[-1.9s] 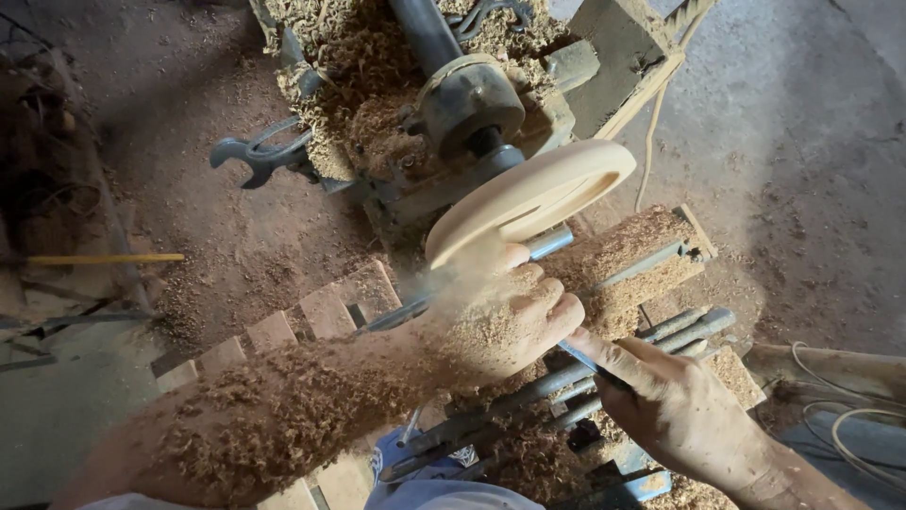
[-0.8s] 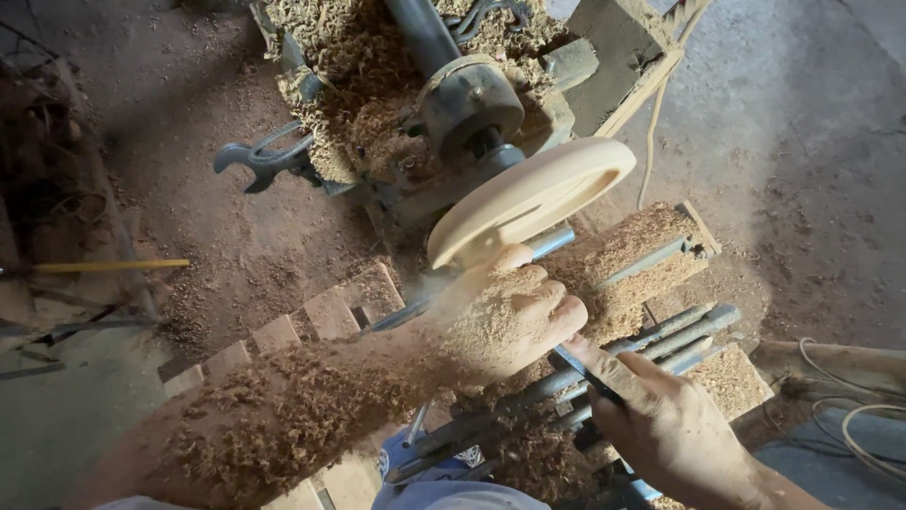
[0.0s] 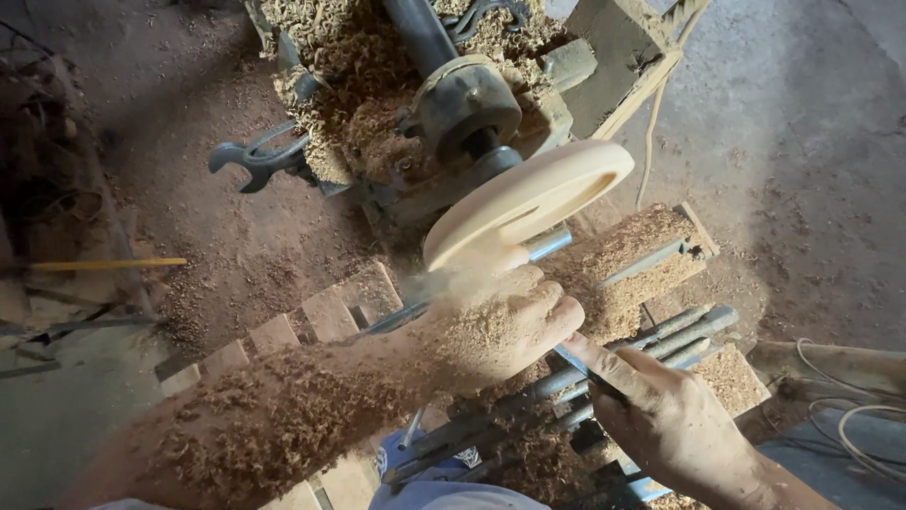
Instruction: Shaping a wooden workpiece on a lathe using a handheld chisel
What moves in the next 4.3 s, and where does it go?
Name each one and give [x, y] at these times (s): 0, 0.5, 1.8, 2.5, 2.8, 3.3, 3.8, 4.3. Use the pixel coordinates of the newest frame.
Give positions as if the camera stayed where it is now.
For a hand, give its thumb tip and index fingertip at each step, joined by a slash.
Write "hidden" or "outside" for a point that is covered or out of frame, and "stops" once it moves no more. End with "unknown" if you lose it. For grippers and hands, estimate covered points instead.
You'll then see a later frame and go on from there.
left hand: [565, 320]/[554, 323] [584, 352]/[571, 302] [566, 304]/[554, 318] [571, 334]/[570, 304] [587, 322]/[558, 315] [572, 314]/[557, 319] [565, 310]/[556, 324] [574, 307]/[557, 322]
right hand: [600, 398]/[568, 339] [610, 393]/[568, 329] [612, 397]/[569, 343] [602, 403]/[569, 357] [602, 395]/[571, 344] [613, 384]/[577, 336] [626, 372]/[577, 331] [627, 374]/[578, 328]

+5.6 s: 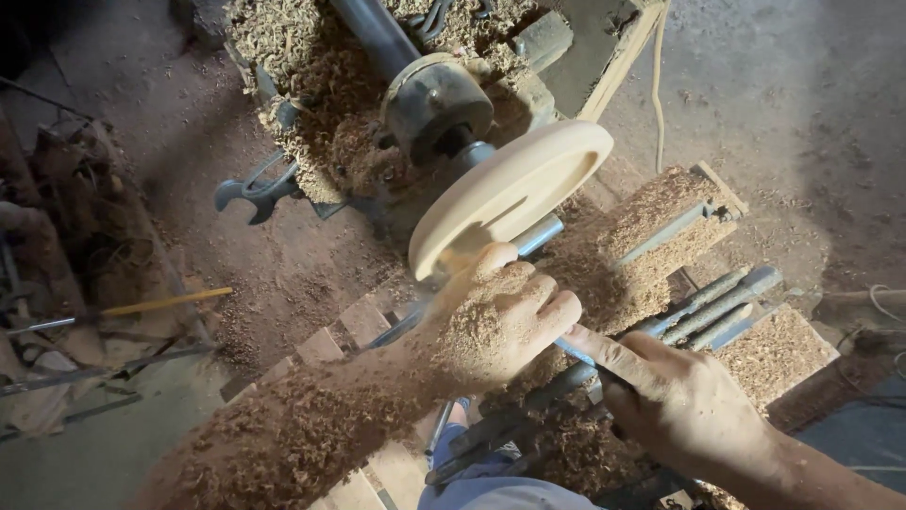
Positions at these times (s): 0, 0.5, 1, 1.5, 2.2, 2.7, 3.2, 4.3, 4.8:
left hand: [552, 310]/[550, 316] [578, 322]/[547, 318] [568, 299]/[544, 318] [559, 295]/[546, 317] [554, 302]/[548, 318] [559, 315]/[552, 320] [572, 314]/[547, 317] [570, 302]/[552, 320] [559, 300]/[551, 316]
right hand: [624, 389]/[573, 334] [628, 378]/[572, 333] [630, 360]/[575, 320] [630, 360]/[574, 323] [633, 382]/[571, 331] [622, 391]/[575, 338] [621, 383]/[572, 334] [637, 367]/[576, 323] [631, 370]/[573, 324]

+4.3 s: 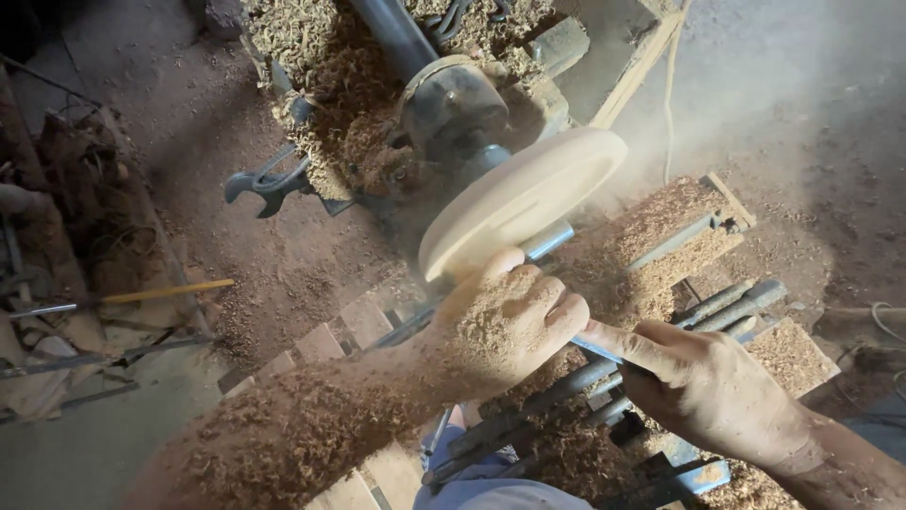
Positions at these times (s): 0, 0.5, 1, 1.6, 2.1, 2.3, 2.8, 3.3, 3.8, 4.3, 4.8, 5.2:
left hand: [576, 304]/[556, 322] [564, 302]/[556, 317] [566, 313]/[564, 315] [574, 315]/[554, 325] [562, 310]/[558, 319] [587, 316]/[554, 319] [568, 302]/[559, 316] [561, 302]/[558, 316] [571, 300]/[552, 321] [576, 301]/[560, 324] [601, 319]/[557, 326] [560, 306]/[562, 325]
right hand: [638, 372]/[579, 326] [632, 375]/[576, 326] [635, 388]/[574, 337] [623, 396]/[577, 340] [631, 384]/[576, 334] [626, 380]/[577, 331] [630, 374]/[579, 327] [642, 368]/[582, 325] [636, 379]/[583, 323] [632, 380]/[616, 366] [633, 388]/[579, 330] [634, 378]/[577, 325]

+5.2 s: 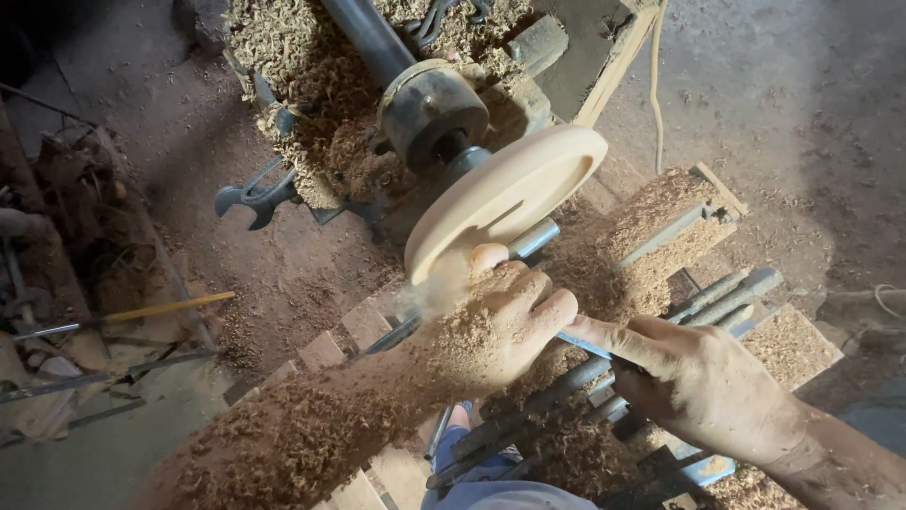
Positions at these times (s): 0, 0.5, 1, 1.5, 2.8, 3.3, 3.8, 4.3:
flat steel chisel with dark handle: [575, 341] [581, 334] [577, 335] [569, 346] [583, 314] [582, 321] [581, 330] [577, 327]
left hand: [543, 303]/[546, 322] [539, 296]/[543, 317] [540, 292]/[536, 320] [565, 301]/[544, 328] [569, 307]/[573, 275] [573, 317]/[573, 285] [566, 309]/[562, 309] [561, 295]/[554, 307]
right hand: [626, 372]/[566, 321] [636, 356]/[575, 315] [632, 363]/[573, 318] [622, 380]/[567, 330] [631, 340]/[576, 290] [620, 345]/[571, 299] [621, 362]/[576, 309] [620, 357]/[571, 307]

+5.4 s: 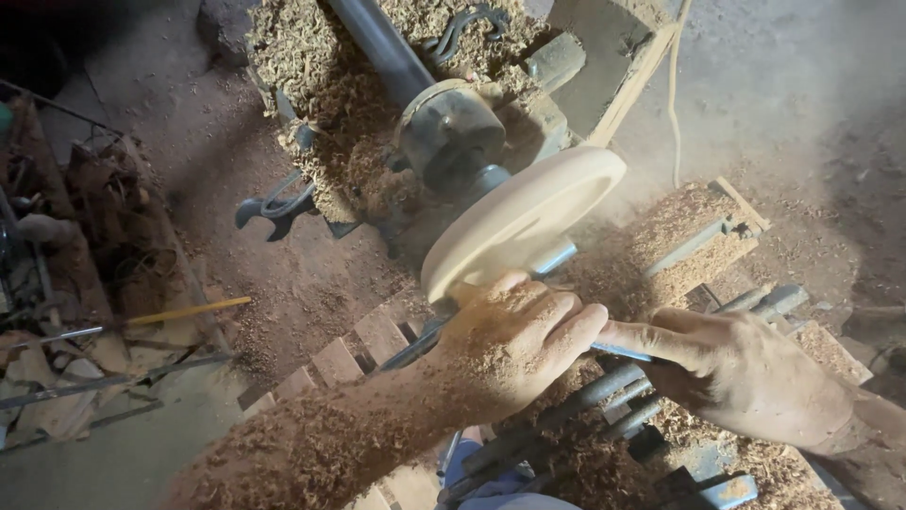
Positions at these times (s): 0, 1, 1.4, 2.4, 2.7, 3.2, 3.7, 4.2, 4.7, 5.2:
flat steel chisel with dark handle: [603, 347] [589, 352] [585, 356] [588, 355] [590, 352] [584, 360] [585, 362] [599, 355] [650, 373] [673, 453]
left hand: [592, 318]/[577, 329] [601, 353]/[585, 327] [605, 358]/[583, 332] [604, 342]/[584, 333] [613, 340]/[578, 336] [603, 356]/[584, 335] [609, 354]/[586, 331] [606, 346]/[573, 332] [557, 372]/[580, 372] [575, 466]/[601, 468]
right hand: [646, 368]/[591, 318] [639, 382]/[588, 327] [637, 386]/[589, 339] [640, 383]/[586, 330] [646, 379]/[588, 328] [640, 392]/[588, 337] [639, 394]/[587, 340] [638, 374]/[588, 329] [658, 424]/[674, 418] outside

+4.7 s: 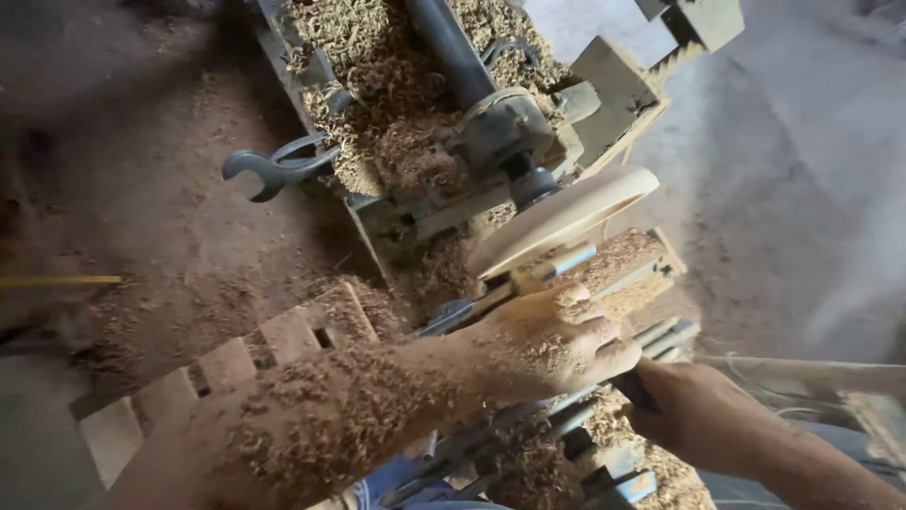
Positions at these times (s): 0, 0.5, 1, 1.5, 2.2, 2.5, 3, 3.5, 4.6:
flat steel chisel with dark handle: [616, 373] [635, 445] outside [583, 480] [599, 482] stops
left hand: [603, 345]/[624, 346] [618, 424]/[646, 421] [637, 465]/[687, 424] [629, 472]/[667, 448] [620, 441]/[643, 426] [612, 437]/[636, 424] [601, 435]/[619, 420] [603, 440]/[618, 425] outside
right hand: [638, 408]/[651, 403] [639, 509]/outside outside [567, 489]/outside outside outside/[595, 509] [589, 466]/[605, 473] [582, 485]/[598, 486] [591, 482]/[587, 492]

